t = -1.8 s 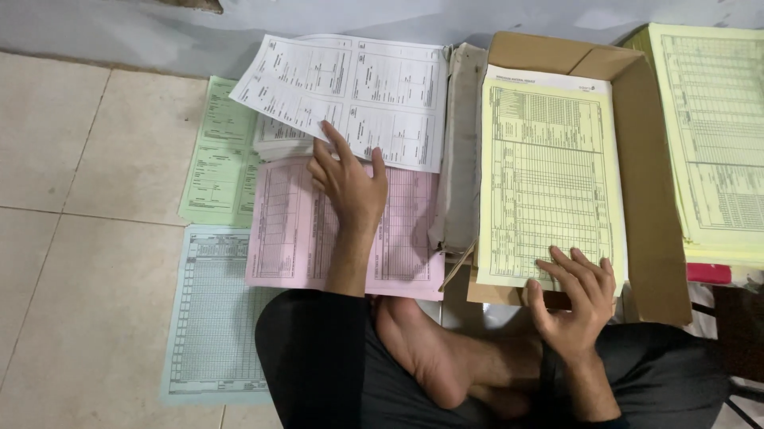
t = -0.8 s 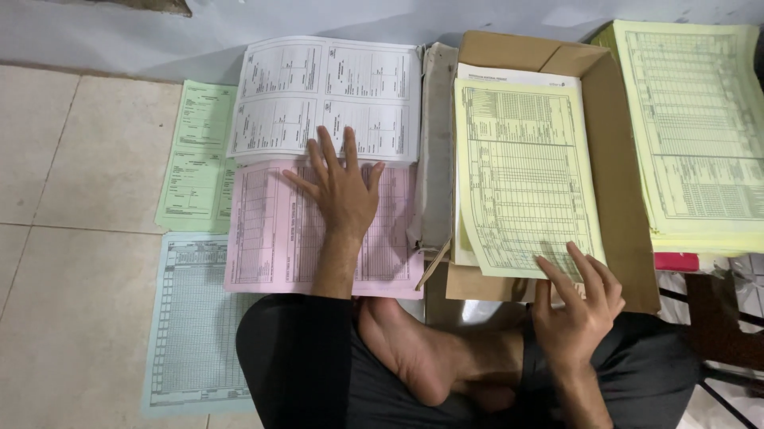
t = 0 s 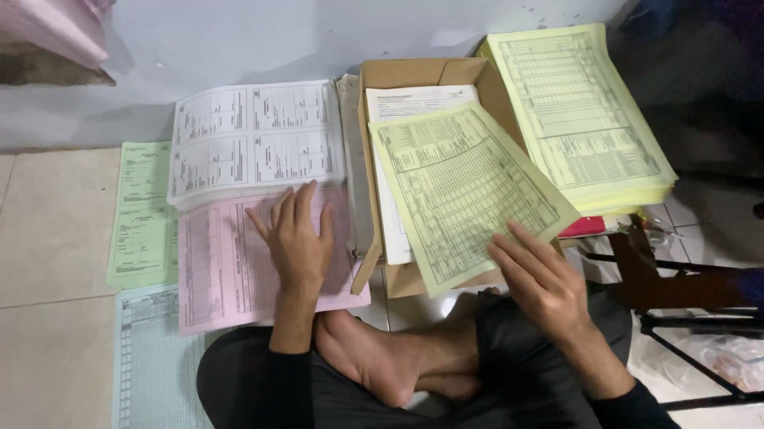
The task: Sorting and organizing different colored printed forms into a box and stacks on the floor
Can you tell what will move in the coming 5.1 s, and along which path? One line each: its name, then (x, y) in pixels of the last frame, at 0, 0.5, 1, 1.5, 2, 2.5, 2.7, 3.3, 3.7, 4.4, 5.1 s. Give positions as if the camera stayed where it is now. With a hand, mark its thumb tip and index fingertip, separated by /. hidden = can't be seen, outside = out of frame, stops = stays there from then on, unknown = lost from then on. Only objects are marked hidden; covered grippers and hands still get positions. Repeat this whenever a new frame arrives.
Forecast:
pale yellow grid form: (466, 191) (588, 155) (580, 114) (565, 108) stops
white form with two blank tables: (412, 105) (412, 105) (442, 172) (444, 189) (408, 228) (216, 134) (233, 151) (235, 139) (247, 139) stops
yellow itemized list form: hidden hidden hidden (429, 166) (429, 166) (429, 166) (429, 166) (429, 166) (426, 170) (433, 169) (588, 146)
left hand: (332, 204)/(314, 183) (413, 276)/(435, 239) (416, 273)/(429, 257) (475, 266)/(484, 241) (393, 231)/(386, 179) (245, 185)/(177, 185) (267, 179)/(198, 186) (291, 174)/(229, 166) (304, 183)/(266, 162) (318, 185)/(286, 155) (454, 275)/(453, 237)
right hand: (496, 259)/(487, 248) (645, 251)/(645, 229) (622, 198)/(616, 175) (508, 276)/(493, 250) (474, 314)/(469, 296) (432, 239)/(435, 221) (430, 239)/(430, 223) (424, 266)/(428, 227) (457, 247)/(444, 242) (462, 226)/(450, 230) (622, 224)/(621, 226)

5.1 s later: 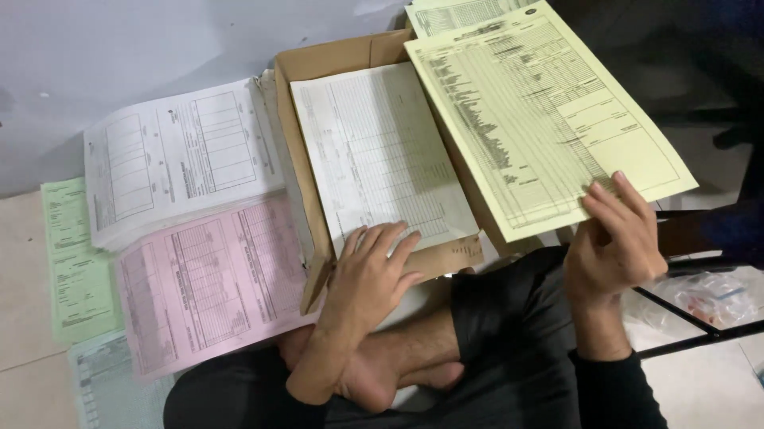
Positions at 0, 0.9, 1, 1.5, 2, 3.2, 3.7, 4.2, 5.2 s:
yellow itemized list form: (543, 117) (549, 80) (549, 79) (535, 79) (530, 80) (517, 88) (518, 83) (514, 85) (513, 88)
left hand: (420, 274)/(413, 234) (493, 116)/(450, 95) (496, 116)/(455, 96) (496, 116)/(463, 88) (505, 125)/(470, 90) (503, 69)/(458, 31) (500, 70)/(458, 29) (519, 65)/(478, 24) (526, 59)/(483, 25)
right hand: (588, 198)/(586, 201) (581, 149)/(580, 138) (582, 147)/(580, 139) (574, 151)/(569, 143) (568, 152)/(559, 144) (544, 159)/(536, 149) (486, 135)/(515, 88) (478, 146)/(508, 93) (500, 203)/(522, 141)

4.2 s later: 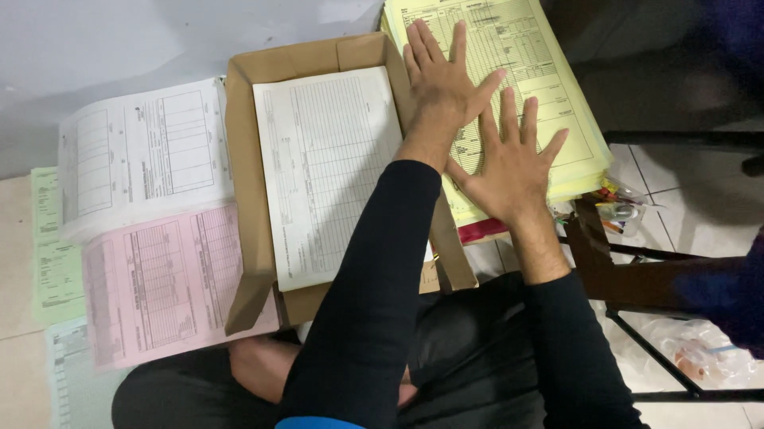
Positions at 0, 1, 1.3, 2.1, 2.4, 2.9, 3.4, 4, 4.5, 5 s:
yellow itemized list form: (499, 88) (499, 92) (509, 76) stops
white lined table form: (334, 173) (334, 173) (334, 173) (344, 198) (340, 222) (356, 292) (129, 217) (124, 180) (136, 165) (139, 158)
left hand: (501, 69)/(457, 21) (503, 64)/(459, 22) (412, 165)/(395, 123) (340, 294)/(339, 266) (371, 318)/(354, 281) (320, 322)/(310, 271) (82, 246)/outside (160, 211)/(90, 214) (185, 195)/(121, 205) (154, 191)/(135, 184)
right hand: (439, 160)/(481, 101) (458, 224)/(491, 155) (462, 219)/(494, 152) (453, 225)/(487, 153) (402, 296)/(377, 287) (428, 357)/(415, 360) (393, 324)/(381, 319) (340, 268)/(344, 239) (346, 260)/(344, 239) (344, 260)/(342, 236)

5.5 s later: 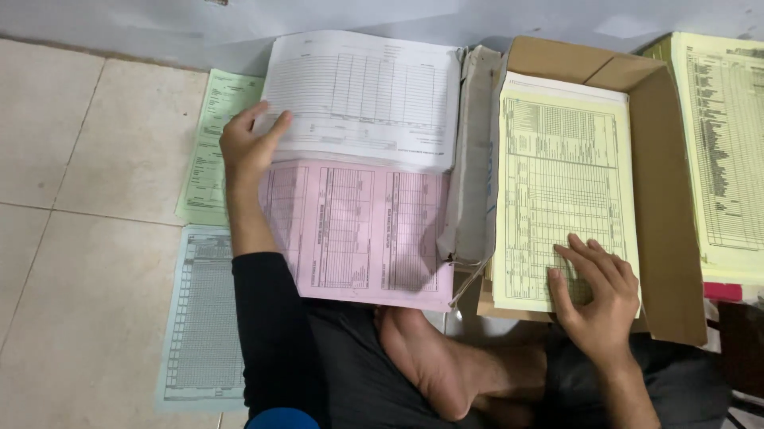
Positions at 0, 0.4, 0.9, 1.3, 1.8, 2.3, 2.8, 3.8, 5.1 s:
pale yellow grid form: (566, 200) (566, 200) (566, 200) (564, 196) (592, 212) (757, 191) (759, 166) (745, 151) (749, 138)
white two-part form with logos: hidden hidden hidden hidden (505, 187) (505, 187) (505, 187) (505, 187) (527, 201)
left hand: (291, 118)/(265, 107) (309, 126)/(271, 97) (428, 163)/(420, 131) (540, 240)/(543, 199) (549, 316)/(572, 309) (711, 372)/(684, 295) (752, 286)/outside (563, 316)/(571, 291) (521, 288)/(569, 223)
right hand: (554, 274)/(562, 251) (554, 272)/(562, 249) (553, 272)/(564, 250) (611, 305)/(601, 297) (675, 324)/(648, 306) outside outside outside (612, 379)/(624, 363)

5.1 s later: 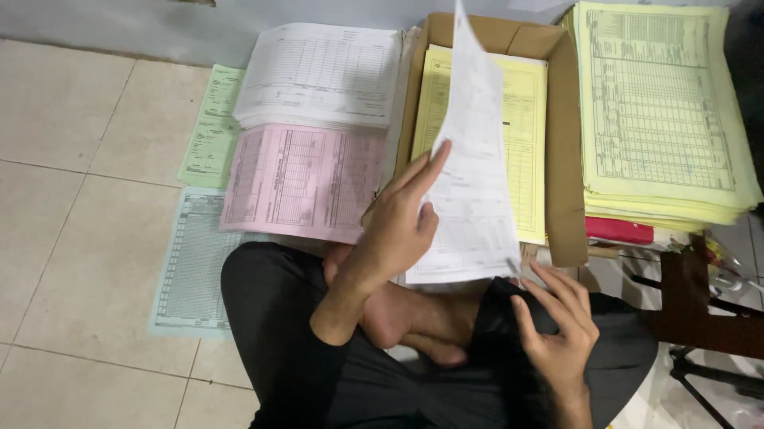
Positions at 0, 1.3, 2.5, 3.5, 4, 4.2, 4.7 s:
white two-part form with logos: (468, 167) (321, 76) (322, 72) (315, 66) (330, 78) (325, 73) (325, 73)
yellow form with black bar: (516, 141) (516, 141) (516, 141) (516, 141) (516, 141) (516, 141) (486, 140)
left hand: (424, 209)/(442, 142) (353, 118)/(329, 103) (368, 124)/(352, 101) (367, 124)/(344, 96) (295, 97)/(259, 91) (299, 92)/(247, 66) (441, 228)/(462, 200)
right hand: (515, 299)/(521, 281) (475, 222)/(470, 217) (473, 222)/(470, 216) (471, 222)/(471, 216) (471, 226)/(470, 219) (466, 229)/(471, 219) (520, 230)/(501, 217)

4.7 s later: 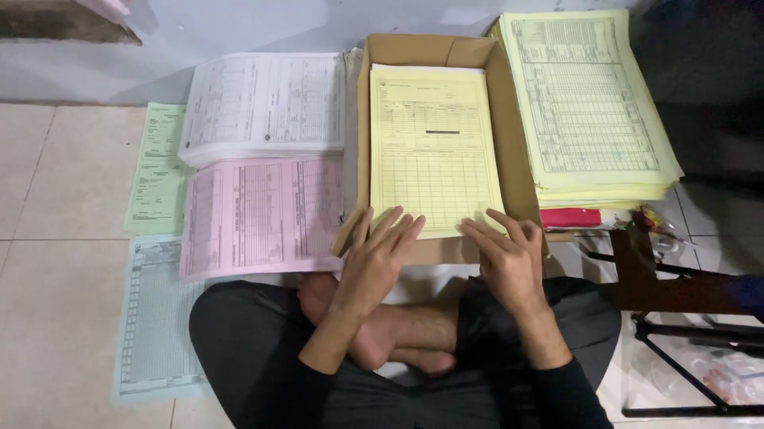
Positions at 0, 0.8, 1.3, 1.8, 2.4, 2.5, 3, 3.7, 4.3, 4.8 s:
yellow form with black bar: (433, 153) (447, 177) (576, 114) (568, 115) (570, 105) stops
white dense grid form: hidden (425, 169) (425, 169) (425, 169) (425, 169) (425, 169) (425, 169) (429, 174) (427, 187) (314, 162)
left hand: (407, 247)/(421, 218) (443, 281)/(459, 258) (539, 222)/(567, 200) (565, 213)/(553, 180) (541, 199)/(540, 170) (544, 198)/(538, 167) (525, 219)/(521, 184) (413, 248)/(414, 247) (395, 293)/(331, 264) (299, 232)/(295, 230)
right hand: (480, 236)/(460, 228) (520, 226)/(514, 219) (655, 188)/(658, 177) (646, 191)/(643, 174) (645, 192)/(652, 161) (640, 194)/(640, 165) (566, 182)/(564, 171) (503, 253)/(500, 240) (488, 273)/(493, 254) (313, 285)/(318, 237)

